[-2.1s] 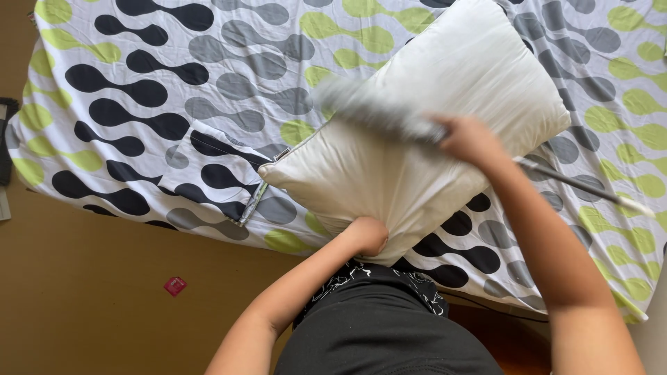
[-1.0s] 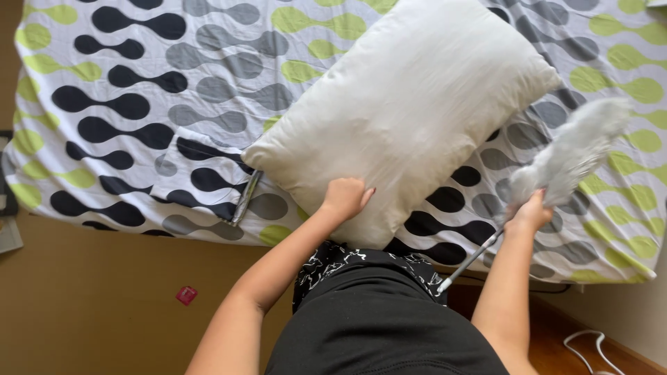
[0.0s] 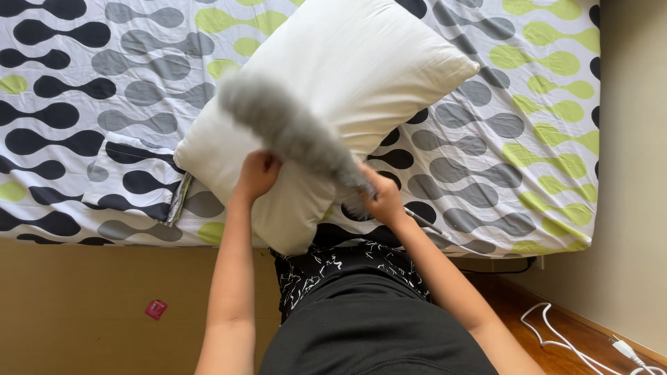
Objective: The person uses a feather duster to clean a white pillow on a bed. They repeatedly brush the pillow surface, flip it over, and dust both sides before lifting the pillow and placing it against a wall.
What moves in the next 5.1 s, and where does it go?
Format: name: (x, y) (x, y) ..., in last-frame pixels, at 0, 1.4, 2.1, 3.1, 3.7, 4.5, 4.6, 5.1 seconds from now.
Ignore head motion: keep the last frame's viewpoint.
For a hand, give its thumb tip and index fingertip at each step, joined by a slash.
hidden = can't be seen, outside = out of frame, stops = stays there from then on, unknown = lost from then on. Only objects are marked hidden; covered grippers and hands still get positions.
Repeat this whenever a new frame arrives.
white pillow: (325, 109) (317, 119) (315, 112) (313, 124) (305, 122) (297, 123) stops
gray feather duster: (307, 141) (304, 178) (314, 163) (251, 190) (383, 111) (333, 121) (265, 177) (414, 87)
left hand: (281, 155)/(275, 162) (284, 198)/(281, 204) (296, 193)/(293, 194) (228, 212)/(235, 219) (232, 216)/(217, 217) (250, 208)/(230, 177) stops
right hand: (363, 182)/(362, 160) (361, 187)/(352, 173) (371, 164)/(362, 157) (312, 213)/(300, 194) (382, 154)/(388, 155) (354, 171)/(357, 169) (322, 202)/(308, 185) (407, 113)/(411, 123)

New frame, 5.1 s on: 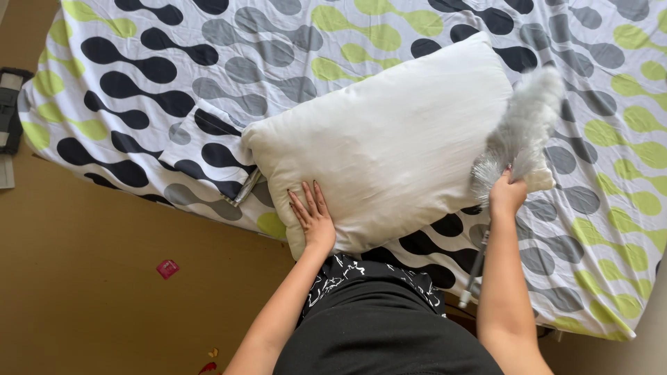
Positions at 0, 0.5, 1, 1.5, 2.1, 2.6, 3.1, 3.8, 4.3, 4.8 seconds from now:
white pillow: (394, 146) (396, 143) (392, 140) (400, 141) (421, 163) (408, 217) (417, 217) (415, 219) (414, 222) (427, 232)
gray feather duster: (518, 141) (356, 163) (517, 201) (528, 188) (580, 157) (543, 166) (452, 184) (562, 217) (407, 211) (356, 176)
left hand: (318, 217)/(313, 183) (317, 213)/(311, 185) (314, 204)/(306, 175) (334, 196)/(317, 161) (415, 200)/(430, 184) (405, 262)/(408, 242) (404, 238)/(382, 187) (403, 244)/(380, 188) (400, 237)/(378, 197) (389, 229)/(393, 220)
right hand: (504, 164)/(502, 173) (408, 191)/(399, 170) (498, 221)/(502, 233) (513, 207)/(511, 212) (568, 192)/(564, 191) (543, 200)/(530, 198) (477, 221)/(473, 229) (552, 243)/(553, 248) (436, 257)/(430, 249) (389, 268)/(394, 233)

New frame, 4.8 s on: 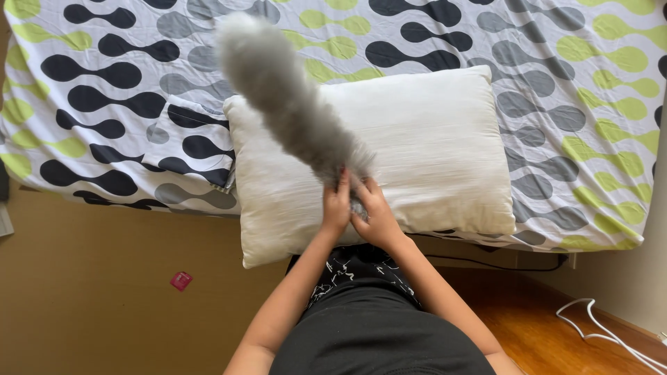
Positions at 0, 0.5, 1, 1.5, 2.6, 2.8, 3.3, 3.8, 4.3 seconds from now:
white pillow: (370, 161) (370, 161) (377, 158) (373, 155) (377, 153) stops
gray feather duster: (304, 125) (248, 82) (225, 152) (326, 219) (351, 191) (239, 157) (228, 166) (191, 158) (222, 142)
left hand: (348, 174)/(353, 166) (254, 115)/(265, 114) (234, 190)/(232, 195) (275, 238)/(280, 229) (305, 224)/(305, 211) (241, 194)/(240, 199) (229, 205)/(225, 199) (208, 187)/(204, 192) (225, 174)/(221, 179)
right hand: (351, 208)/(349, 172) (403, 169)/(413, 154) (395, 173)/(412, 153) (396, 168)/(414, 149) stops

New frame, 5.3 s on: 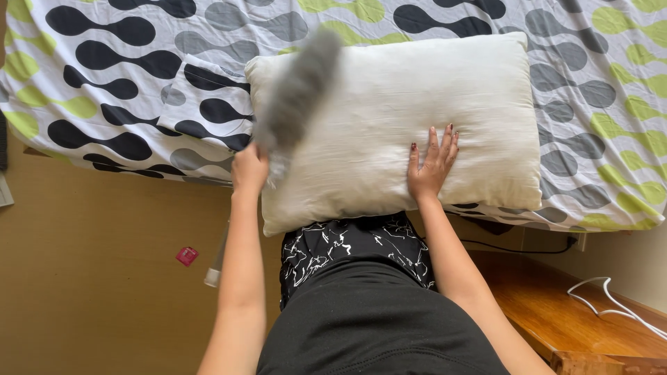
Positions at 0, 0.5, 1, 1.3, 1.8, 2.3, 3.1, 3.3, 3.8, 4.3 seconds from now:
white pillow: (396, 130) (390, 125) (390, 125) (386, 122) (385, 122) (386, 119) (394, 121) (392, 118) (389, 118) (397, 125)
gray feather duster: (290, 109) (435, 83) (563, 85) (376, 100) (539, 95) (540, 146) (468, 100) (406, 146) (370, 131) (506, 59)
left hand: (270, 151)/(266, 149) (362, 138)/(363, 126) (372, 165)/(369, 130) (357, 171)/(346, 133) (360, 170)/(349, 130) (359, 170)/(348, 131) (363, 173)/(351, 133) (361, 172)/(342, 144) (358, 172)/(346, 133) (362, 173)/(351, 134)
right hand: (415, 146)/(432, 127) (371, 171)/(381, 144) (537, 115)/(538, 103) (414, 159)/(416, 142) (508, 112)/(510, 121) (508, 157)/(509, 161) (458, 170)/(472, 149) (461, 173)/(455, 156) (439, 158)/(432, 129) (495, 120)/(501, 80)

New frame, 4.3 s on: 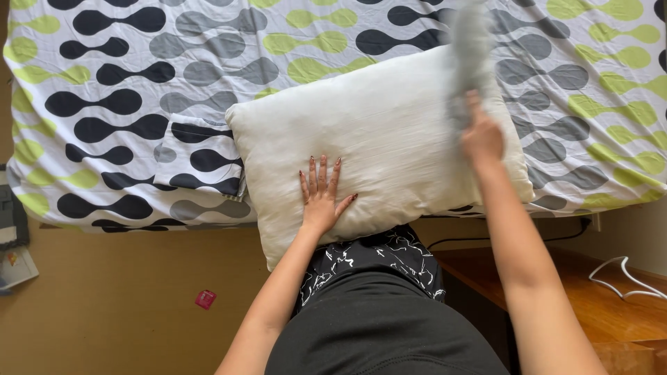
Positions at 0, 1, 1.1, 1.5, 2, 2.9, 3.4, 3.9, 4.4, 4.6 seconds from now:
white pillow: (379, 148) (376, 147) (373, 152) (372, 153) (410, 136) (447, 83) (459, 94) (479, 84) (448, 103) (439, 102)
gray feather duster: (471, 71) (564, 149) (568, 148) (545, 144) outside (385, 194) (510, 125) (412, 175) (555, 91) (479, 97)
left hand: (355, 198)/(337, 163) (263, 208)/(257, 209) (253, 216)/(259, 218) (254, 203)/(262, 220) (232, 205)/(255, 217) (344, 172)/(337, 185) (347, 153)/(348, 180) (361, 143)/(364, 177) (341, 170)/(339, 193) (342, 190)/(336, 208)
right hand: (473, 127)/(471, 90) (533, 176)/(554, 177) (535, 173)/(554, 174) (530, 160)/(538, 167) (633, 77)/(650, 78) (441, 204)/(437, 191) (525, 168)/(529, 158) (477, 193)/(472, 180) (557, 125)/(551, 131) (494, 150)/(487, 153)

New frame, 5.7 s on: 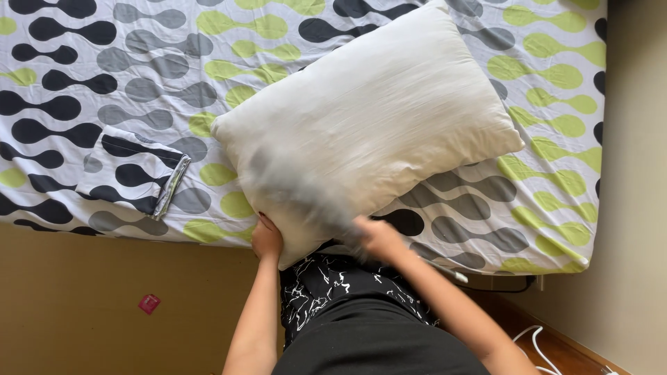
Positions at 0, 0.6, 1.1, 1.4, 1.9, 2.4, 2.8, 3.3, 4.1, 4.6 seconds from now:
white pillow: (365, 130) (363, 131) (362, 130) (358, 133) (360, 132) (359, 134) (360, 136) (354, 137) (339, 84) (378, 108)
gray feather duster: (313, 200) (462, 135) (377, 186) (497, 171) (438, 162) (530, 151) (472, 81) (454, 54) (520, 35) (608, 67)
left hand: (264, 214)/(270, 220) (264, 215)/(268, 219) (265, 217)/(269, 220) (265, 215)/(268, 218) (265, 215)/(268, 218) (262, 213)/(266, 216) (242, 176)/(242, 180) (247, 136)/(241, 163) (225, 63)/(224, 69) (245, 161)/(245, 157)
right hand: (361, 235)/(354, 223) (456, 176)/(461, 176) (415, 223)/(414, 209) (469, 200)/(473, 202) (451, 207)/(457, 201) (505, 180)/(504, 184) (469, 125)/(476, 127) (449, 85)/(477, 80) (499, 81)/(505, 81) (531, 97)/(534, 96)

